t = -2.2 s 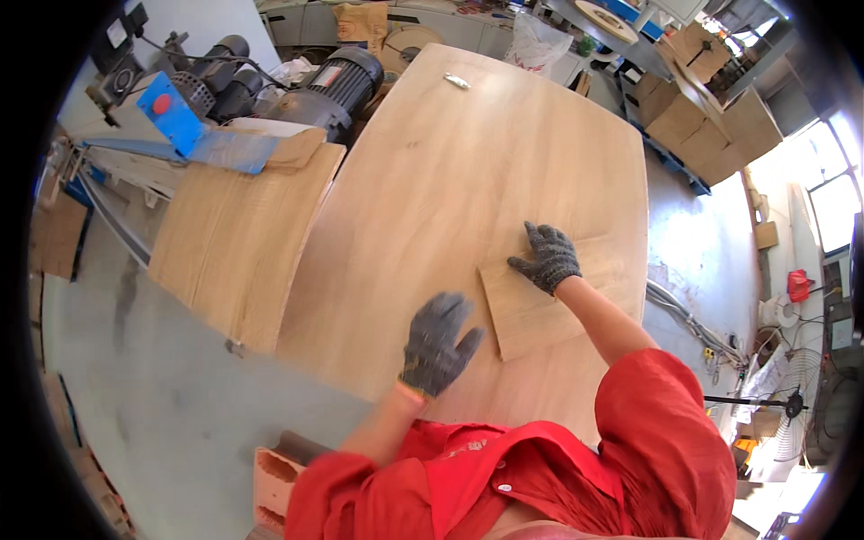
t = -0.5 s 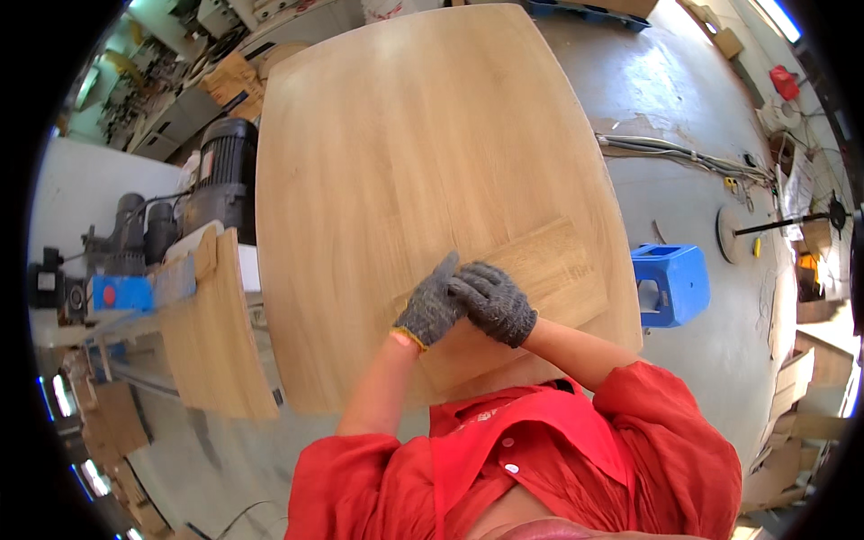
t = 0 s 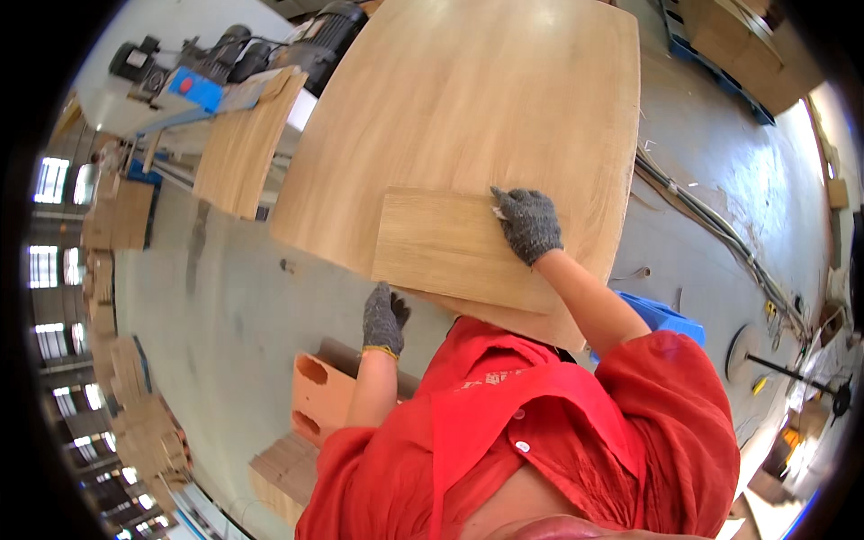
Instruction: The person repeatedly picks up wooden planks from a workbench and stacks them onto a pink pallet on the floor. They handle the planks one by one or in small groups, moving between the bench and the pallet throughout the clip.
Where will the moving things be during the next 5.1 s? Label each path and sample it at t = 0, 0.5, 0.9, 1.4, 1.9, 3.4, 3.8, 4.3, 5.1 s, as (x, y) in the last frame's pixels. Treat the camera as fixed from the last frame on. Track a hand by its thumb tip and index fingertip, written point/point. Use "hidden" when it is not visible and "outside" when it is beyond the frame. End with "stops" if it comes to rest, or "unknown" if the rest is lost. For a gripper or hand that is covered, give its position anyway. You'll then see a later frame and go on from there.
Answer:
small wood-grain plank: (466, 250) (456, 265) (513, 269) (585, 339) (634, 306) (660, 289) (662, 280) (668, 286) (661, 252)
small silver utility knife: (498, 212) (534, 220) (561, 219) (647, 180) (655, 187) (701, 219) (730, 205) (731, 185) (731, 181)
left hand: (385, 288)/(391, 283) (422, 331)/(385, 278) (514, 384)/(474, 293) (564, 463)/(601, 404) (577, 487)/(613, 418) (609, 487)/(622, 420) (604, 481)/(625, 420) (607, 479)/(629, 421) (613, 456)/(633, 402)
right hand: (501, 209)/(497, 189) (531, 235)/(538, 202) (557, 240)/(562, 206) (658, 251)/(674, 194) (675, 248)/(681, 196) (724, 252)/(723, 207) (741, 220)/(749, 182) (744, 209)/(745, 172) (744, 201)/(751, 156)

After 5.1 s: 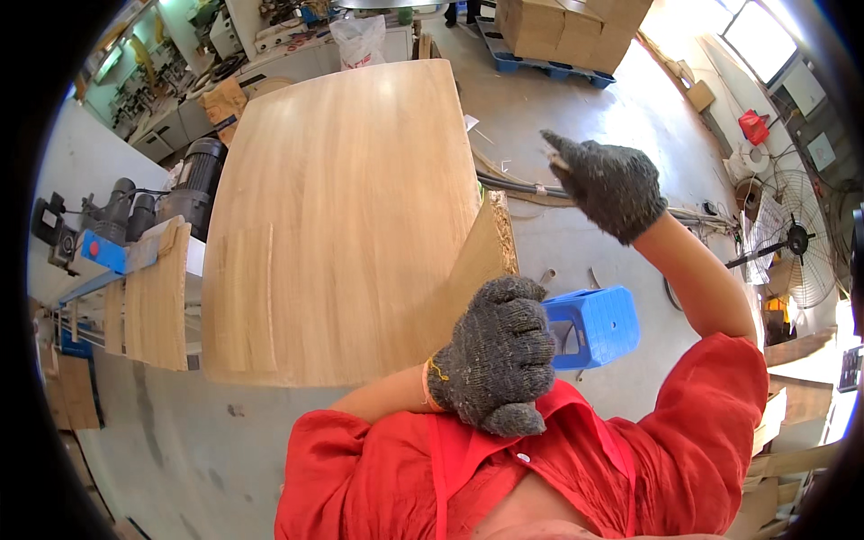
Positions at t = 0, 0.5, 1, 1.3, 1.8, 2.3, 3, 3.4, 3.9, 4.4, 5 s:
small wood-grain plank: (483, 259) (493, 266) (501, 293) (507, 293) (507, 299) (502, 316) (501, 291) (503, 291) (510, 290) (521, 292) (517, 289)
small silver utility knife: (556, 159) hidden hidden hidden hidden (518, 315) (535, 313) (545, 312) hidden hidden (548, 306)
left hand: (542, 428)/(532, 380) (545, 414)/(541, 372) (533, 291)/(548, 236) (530, 274)/(556, 244) (523, 258)/(541, 246) (539, 257)/(551, 232) (530, 150)/(522, 145) (518, 147)/(512, 137) (531, 147)/(525, 143) (543, 145)/(536, 142) (525, 140)/(520, 136)
right hand: (557, 172)/(545, 132) (538, 168)/(534, 146) (571, 318)/(542, 276) (550, 330)/(531, 294) (556, 345)/(536, 323) (540, 338)/(510, 320) (535, 344)/(553, 308) (523, 339)/(536, 315) (554, 304)/(547, 284) (558, 327)/(548, 294) (526, 347)/(532, 290)

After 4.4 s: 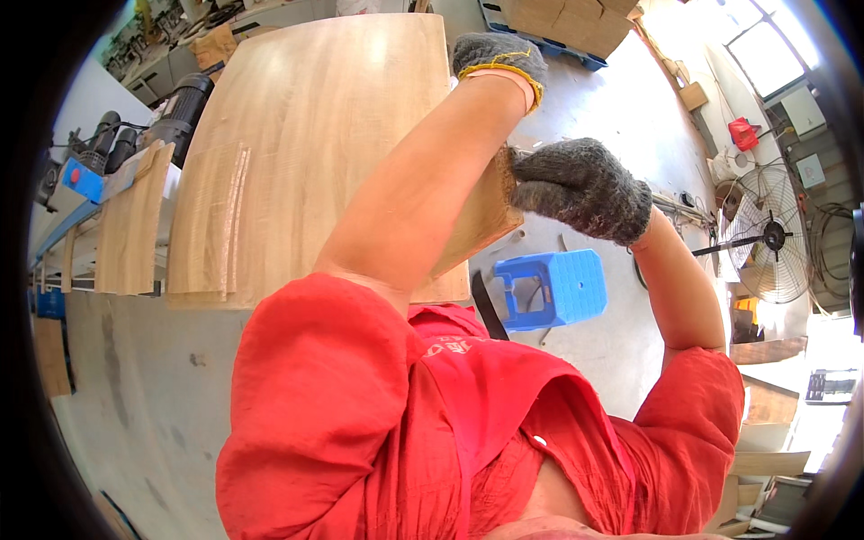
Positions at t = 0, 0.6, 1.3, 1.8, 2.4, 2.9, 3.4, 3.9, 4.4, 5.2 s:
small wood-grain plank: (486, 205) (483, 203) (467, 211) (467, 209) (472, 204) (453, 216) (449, 205) (453, 202) (449, 165) (438, 127)
small silver utility knife: hidden (512, 191) (489, 205) (488, 202) (488, 199) (481, 206) (550, 193) (595, 185) (554, 166) (490, 83)
left hand: (517, 66)/(511, 68) (501, 60)/(497, 61) (490, 59)/(483, 63) (496, 56)/(491, 60) (483, 61)/(479, 61) (480, 61)/(473, 64) (489, 56)/(476, 54) (415, 185)/(434, 121) (420, 206)/(446, 156) (485, 267)/(461, 245)
right hand: (522, 208)/(512, 180) (488, 230)/(496, 178) (476, 236)/(479, 186) (493, 207)/(483, 171) (475, 230)/(461, 184) (473, 246)/(451, 177) (533, 197)/(554, 122) (590, 186)/(584, 160) (548, 170)/(550, 117) (493, 88)/(498, 61)

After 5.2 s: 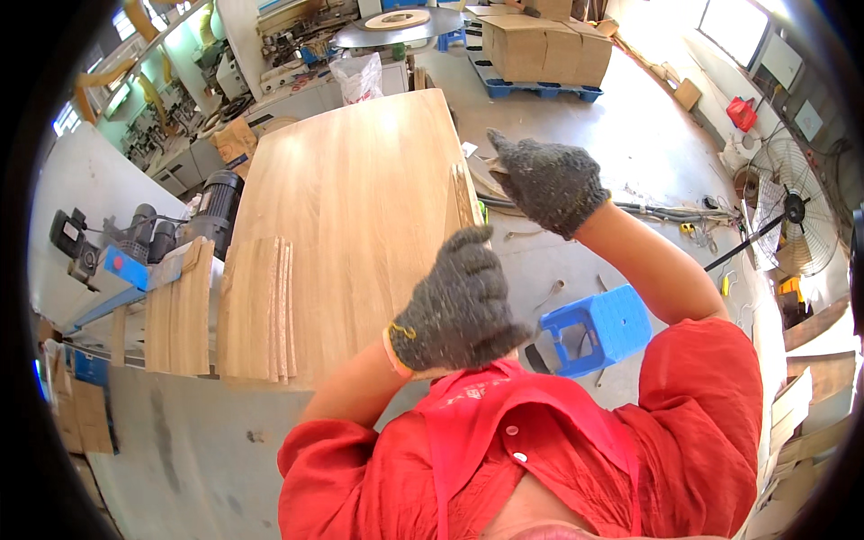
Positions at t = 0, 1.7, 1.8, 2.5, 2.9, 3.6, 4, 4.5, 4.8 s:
small wood-grain plank: (462, 223) (459, 247) (459, 246) (453, 245) (454, 244) (451, 239) (453, 239) (459, 242) (453, 238)
small silver utility knife: (498, 166) (481, 193) (480, 192) (489, 184) (478, 189) (498, 157) (480, 185) (495, 163) (492, 178)
left hand: (521, 334)/(496, 321) (525, 364)/(505, 355) (525, 363)/(505, 355) (519, 365)/(499, 352) (523, 366)/(495, 351) (515, 365)/(499, 351) (515, 365)/(497, 348) (513, 371)/(501, 355) (511, 366)/(498, 348)
right hand: (502, 171)/(501, 143) (496, 200)/(473, 164) (495, 199)/(474, 164) (490, 183)/(476, 154) (490, 196)/(473, 165) (508, 166)/(492, 132) (498, 191)/(476, 162) (509, 176)/(496, 155) (499, 181)/(483, 149)

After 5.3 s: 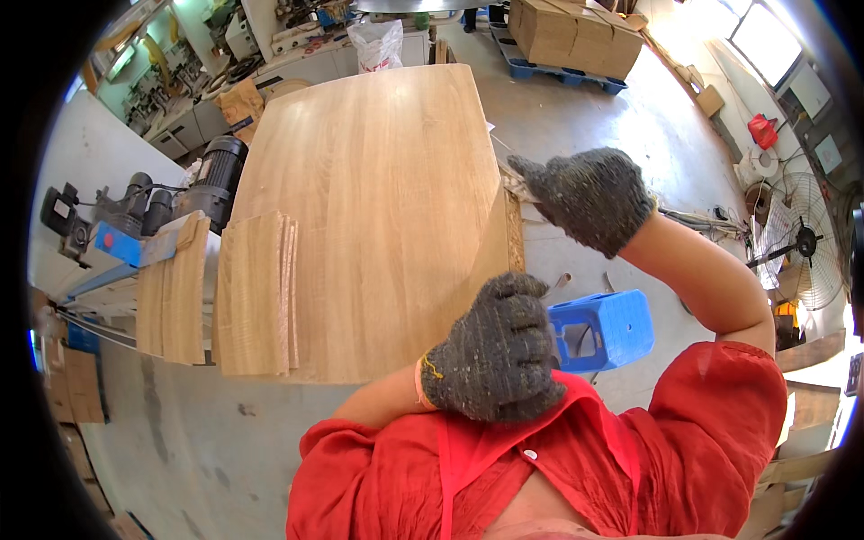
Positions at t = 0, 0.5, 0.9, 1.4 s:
small silver utility knife: (522, 190) (538, 131) (534, 133) (528, 136)
left hand: (550, 389)/(538, 378) (550, 374)/(535, 371) (555, 371)/(538, 367) (552, 380)/(531, 375)
right hand: (539, 195)/(519, 162) (540, 145)/(545, 135) (522, 166)/(512, 159) (540, 154)/(529, 148)

